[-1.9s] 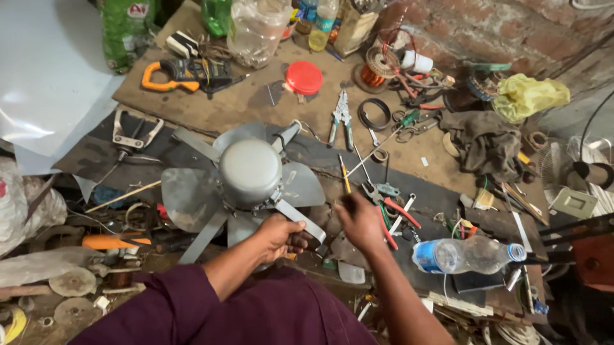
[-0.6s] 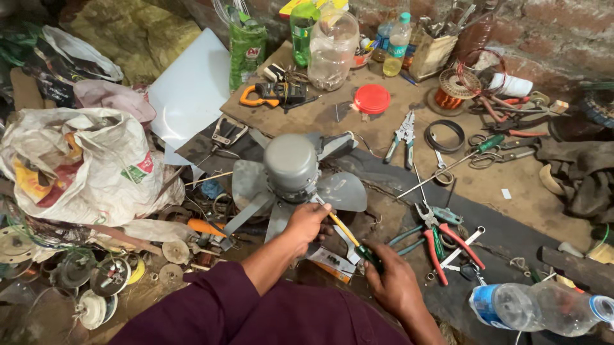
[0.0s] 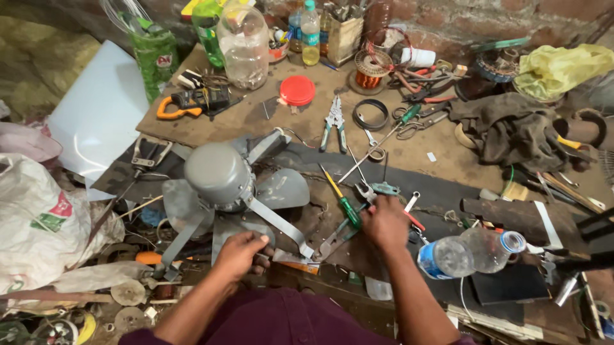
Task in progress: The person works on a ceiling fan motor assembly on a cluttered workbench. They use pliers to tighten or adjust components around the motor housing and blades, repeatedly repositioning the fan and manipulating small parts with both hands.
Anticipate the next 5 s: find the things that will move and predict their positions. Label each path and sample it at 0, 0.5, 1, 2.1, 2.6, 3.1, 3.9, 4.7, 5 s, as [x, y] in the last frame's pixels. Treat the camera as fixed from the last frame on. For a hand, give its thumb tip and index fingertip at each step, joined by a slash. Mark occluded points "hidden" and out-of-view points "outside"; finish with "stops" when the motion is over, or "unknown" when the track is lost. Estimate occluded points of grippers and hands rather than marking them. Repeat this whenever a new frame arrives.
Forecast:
gray metal fan motor assembly with blades: [222, 190] [222, 190] [222, 190] [219, 182] [216, 181] [209, 181] [179, 187] [173, 178] [214, 177]
red-handled combination pliers: [384, 206] [383, 201] [314, 199] [290, 214] [284, 214] [279, 208] [282, 204] [287, 206] [350, 219]
left hand: [265, 237]/[267, 244] [276, 243]/[277, 249] [329, 216]/[329, 226] [269, 212]/[273, 210] [273, 214]/[276, 209] [272, 216]/[275, 213] [239, 152]/[227, 145] [235, 153]/[223, 143] [253, 135]/[238, 131]
right hand: [364, 209]/[377, 200] [383, 211]/[392, 203] [325, 232]/[327, 219] [311, 245]/[298, 213] [306, 244]/[294, 216] [300, 238]/[288, 211] [301, 222]/[292, 202] [314, 227]/[298, 201] [372, 231]/[365, 212]

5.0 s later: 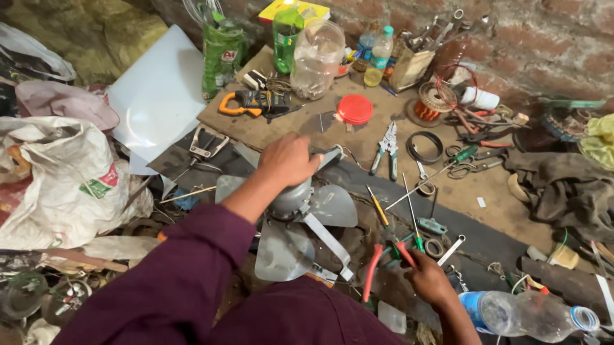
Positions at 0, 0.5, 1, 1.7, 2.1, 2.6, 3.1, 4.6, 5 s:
gray metal fan motor assembly with blades: [289, 198] [300, 210] [258, 192] [326, 117] [309, 141] [306, 173] [314, 176] [312, 180] [324, 186]
red-handled combination pliers: [388, 255] [390, 271] stops
left hand: [320, 159]/[304, 151] [329, 182]/[323, 170] [297, 147]/[296, 142] [324, 91]/[319, 89] [278, 161]/[275, 155] [260, 208]/[263, 193] [219, 237]/[224, 238] [249, 236]/[265, 230] [266, 213]/[273, 219]
right hand: [411, 273]/[405, 252] [341, 284]/[350, 261] [270, 263]/[275, 252] [374, 172]/[381, 171] [334, 225]/[340, 224] [324, 252]/[335, 229] [336, 252]/[343, 240] [365, 253]/[366, 246] [355, 268]/[361, 262]

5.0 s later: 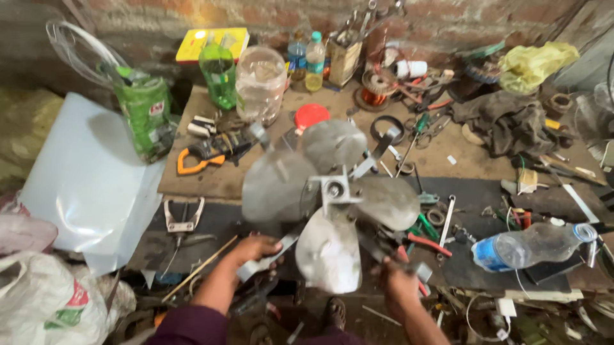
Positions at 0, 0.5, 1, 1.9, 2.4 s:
gray metal fan motor assembly with blades: [332, 196] [337, 202] [336, 204] [316, 198] [312, 203]
left hand: [282, 245]/[288, 246] [294, 264]/[297, 261] [285, 257]/[290, 263] [227, 260]/[236, 264] [248, 263]/[254, 269]
right hand: [386, 257]/[387, 249] [399, 261]/[397, 252] [393, 265]/[394, 262] [388, 308]/[389, 309] [380, 302]/[403, 286]

